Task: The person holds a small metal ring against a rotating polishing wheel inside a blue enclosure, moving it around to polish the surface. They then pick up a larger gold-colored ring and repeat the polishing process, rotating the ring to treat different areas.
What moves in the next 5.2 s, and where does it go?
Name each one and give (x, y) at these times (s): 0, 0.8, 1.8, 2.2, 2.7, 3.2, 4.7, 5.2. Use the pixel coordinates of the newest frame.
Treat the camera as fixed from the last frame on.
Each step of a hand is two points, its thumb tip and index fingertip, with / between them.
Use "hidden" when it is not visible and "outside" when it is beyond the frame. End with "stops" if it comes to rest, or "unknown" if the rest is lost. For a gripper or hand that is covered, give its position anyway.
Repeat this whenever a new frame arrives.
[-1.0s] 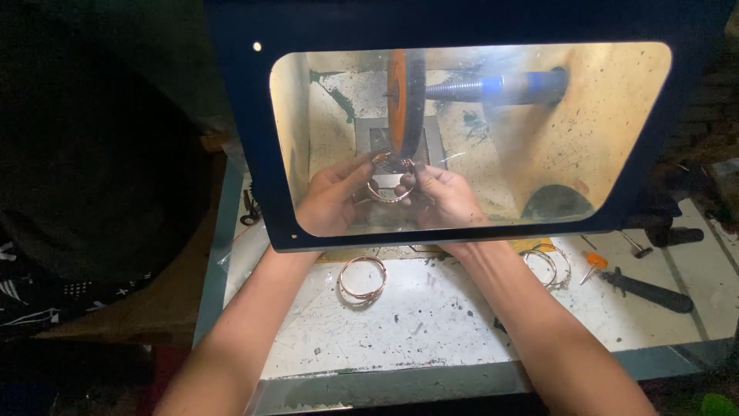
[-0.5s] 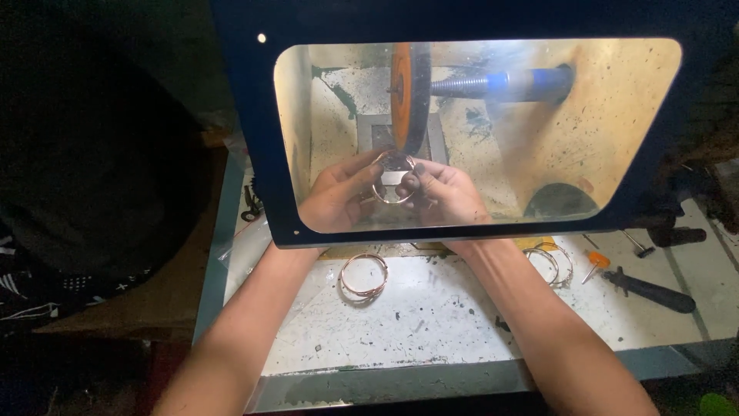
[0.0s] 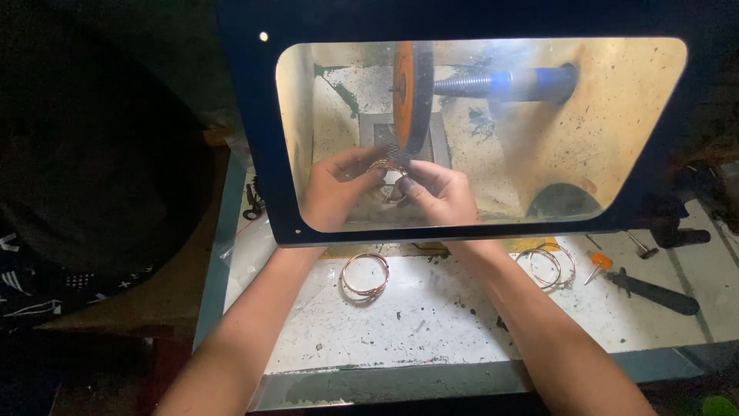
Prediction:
gold patterned bangle: (390, 179) (403, 175) (396, 173) (397, 166) (402, 173) (398, 176) (411, 178) (399, 176)
left hand: (390, 171)/(383, 145) (393, 160)/(393, 151) (385, 156)/(386, 150) (386, 155)/(389, 143) (393, 160)/(393, 157) (392, 155)/(391, 152) (413, 184)/(402, 163) (390, 158)/(370, 134)
right hand: (396, 180)/(391, 159) (415, 168)/(409, 156) (408, 162)/(402, 154) (405, 171)/(393, 167) (418, 171)/(409, 161) (414, 165)/(409, 156) (426, 168)/(415, 164) (413, 160)/(405, 156)

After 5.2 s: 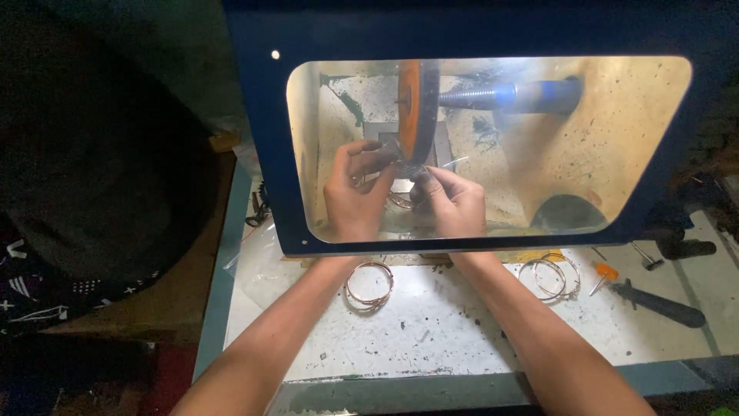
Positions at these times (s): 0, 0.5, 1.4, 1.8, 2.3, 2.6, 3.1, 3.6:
left hand: (396, 168)/(376, 145) (383, 160)/(364, 142) (402, 170)/(398, 164) (403, 170)/(400, 164) (391, 162)/(385, 151) (397, 167)/(393, 162) (404, 173)/(397, 170) (404, 173)/(400, 172)
right hand: (418, 170)/(410, 166) (413, 166)/(400, 163) (400, 197)/(395, 178) (402, 188)/(393, 181) (394, 205)/(385, 206) (386, 221)/(384, 213) (403, 206)/(391, 191) (396, 190)/(388, 178)

